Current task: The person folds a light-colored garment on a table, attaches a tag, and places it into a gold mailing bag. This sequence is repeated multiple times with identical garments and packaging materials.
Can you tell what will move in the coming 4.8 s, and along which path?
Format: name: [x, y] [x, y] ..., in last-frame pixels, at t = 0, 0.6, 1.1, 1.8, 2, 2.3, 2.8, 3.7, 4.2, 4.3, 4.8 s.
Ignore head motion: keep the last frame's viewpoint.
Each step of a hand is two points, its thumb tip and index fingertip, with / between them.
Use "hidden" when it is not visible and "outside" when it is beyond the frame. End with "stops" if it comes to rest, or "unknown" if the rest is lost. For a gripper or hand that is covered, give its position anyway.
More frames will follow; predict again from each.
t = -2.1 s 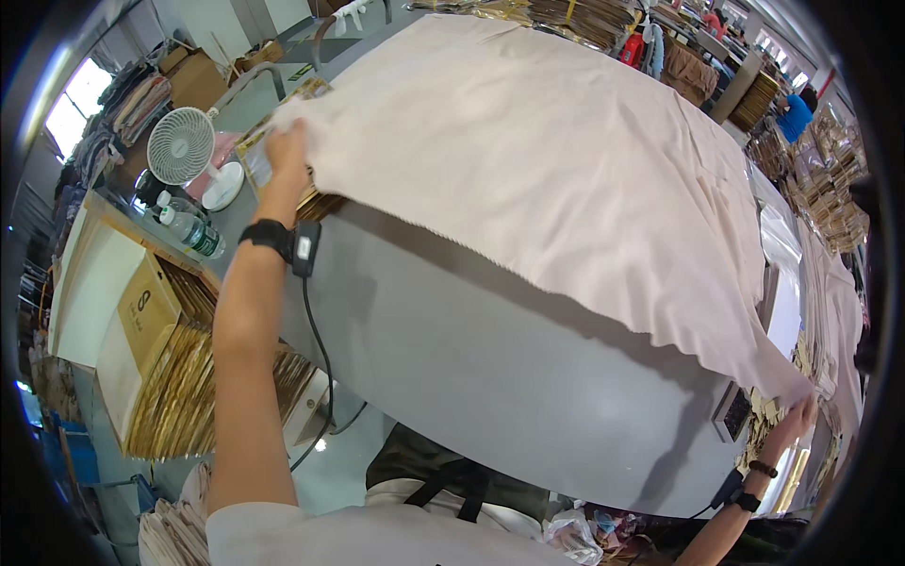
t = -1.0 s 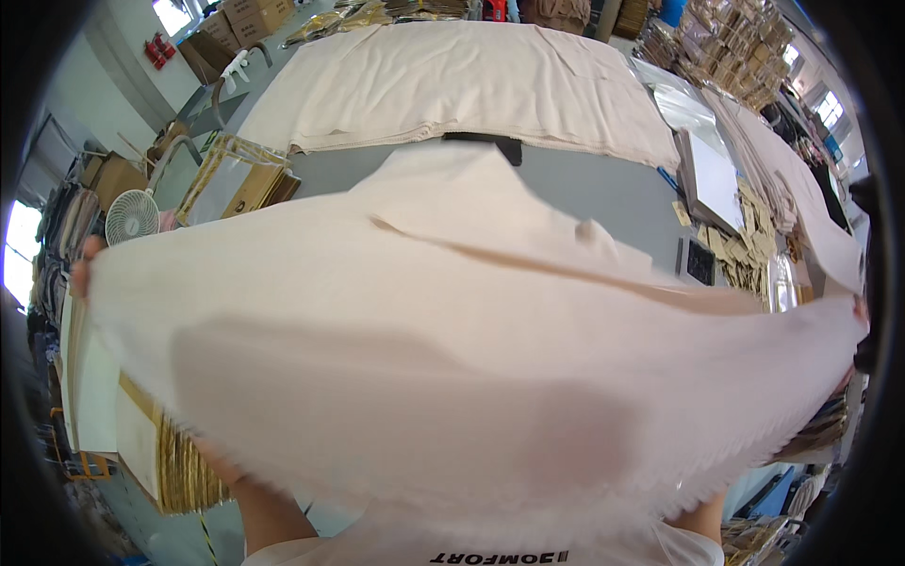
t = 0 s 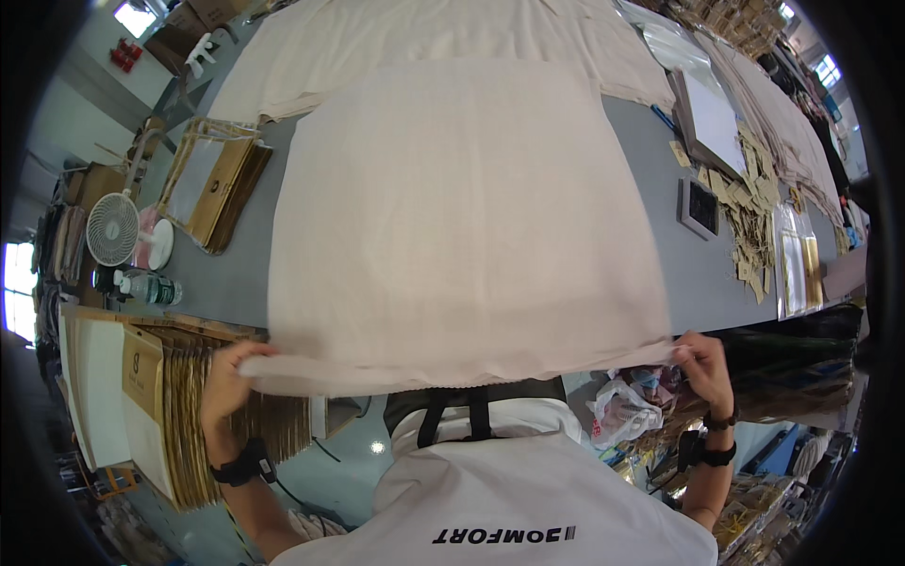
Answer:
pale pink garment: [467, 233] [457, 262] [450, 248] [459, 264] [466, 235] [471, 243] [443, 281] [453, 257] [474, 260] [477, 249] [492, 251]
left hand: [259, 365]/[268, 353] [310, 197]/[307, 209] [241, 252]/[242, 244] [299, 182]/[287, 187] [280, 122]/[277, 129] [224, 225]/[220, 213] [268, 262]/[264, 257] [304, 267]/[293, 279] [314, 293]/[289, 274] [318, 276]/[295, 266] [319, 284]/[304, 293]
right hand: [675, 350]/[674, 354] [612, 165]/[625, 164] [664, 215]/[666, 207] [604, 149]/[614, 148] [631, 95]/[641, 99] [683, 215]/[685, 212] [628, 272]/[627, 254] [625, 231]/[624, 202] [622, 232]/[621, 203] [620, 218]/[621, 191] [617, 292]/[626, 283]

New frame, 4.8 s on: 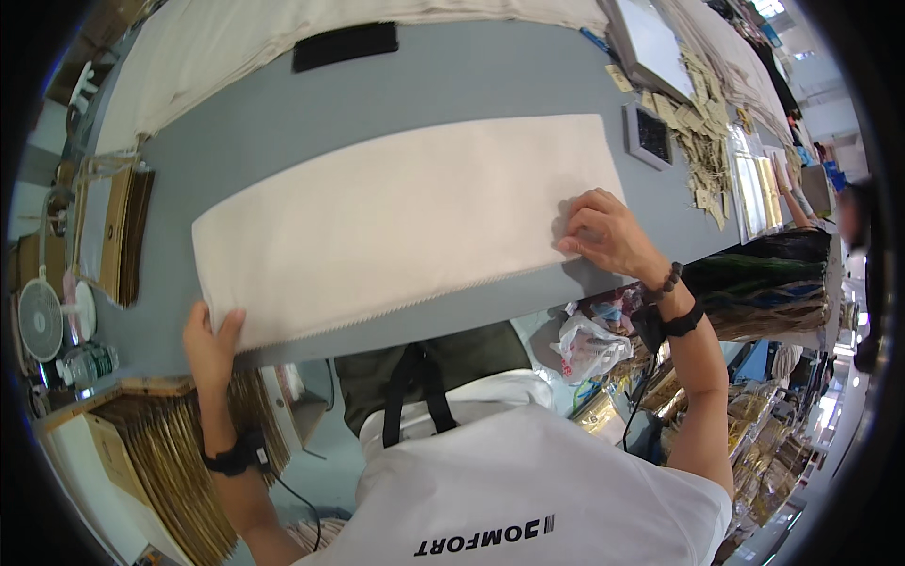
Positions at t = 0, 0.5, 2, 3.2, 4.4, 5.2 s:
pale pink garment: [410, 224] [423, 229] [384, 233] [388, 225] [425, 214] [315, 238]
white paper insert sheet: [651, 40] [651, 38] [260, 267] [286, 248] [324, 240] hidden
left hand: [235, 307]/[224, 320] [234, 318]/[231, 317] [223, 299]/[238, 305] [244, 293]/[243, 277] [259, 256]/[237, 214] [295, 262]/[263, 220]
right hand: [566, 243]/[575, 232] [631, 55]/[651, 55] [414, 289]/[393, 282] [271, 268]/[240, 258] [612, 198]/[640, 185] [273, 303]/[254, 284]

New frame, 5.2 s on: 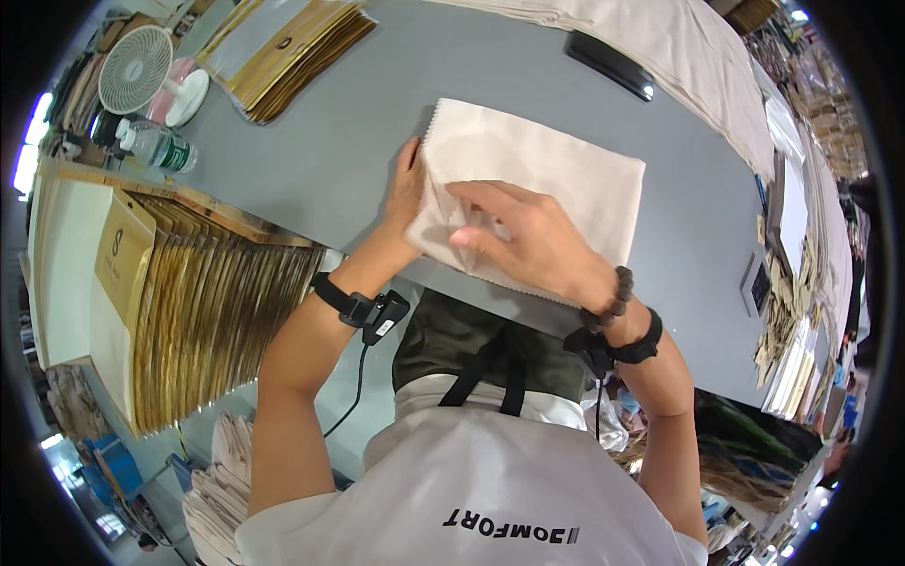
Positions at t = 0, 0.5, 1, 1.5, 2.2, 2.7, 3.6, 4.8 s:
pale pink garment: [530, 198] [528, 198] [524, 200] [531, 198] [531, 209] [539, 213] [582, 219] [581, 209]
tan hang tag: hidden hidden hidden hidden hidden hidden [757, 346] [626, 209]
left hand: [477, 202]/[473, 146] [476, 216]/[471, 151] [408, 232]/[414, 229] [431, 185]/[450, 150] [452, 199]/[463, 149] [450, 199]/[457, 140] [497, 202]/[506, 146] [434, 182]/[438, 161]
right hand: [470, 225]/[460, 196] [478, 159]/[468, 135] [439, 228]/[461, 142] [452, 192]/[471, 148] [608, 208]/[634, 174] [604, 237]/[622, 202] [754, 352]/[750, 357] [687, 296]/[697, 272]

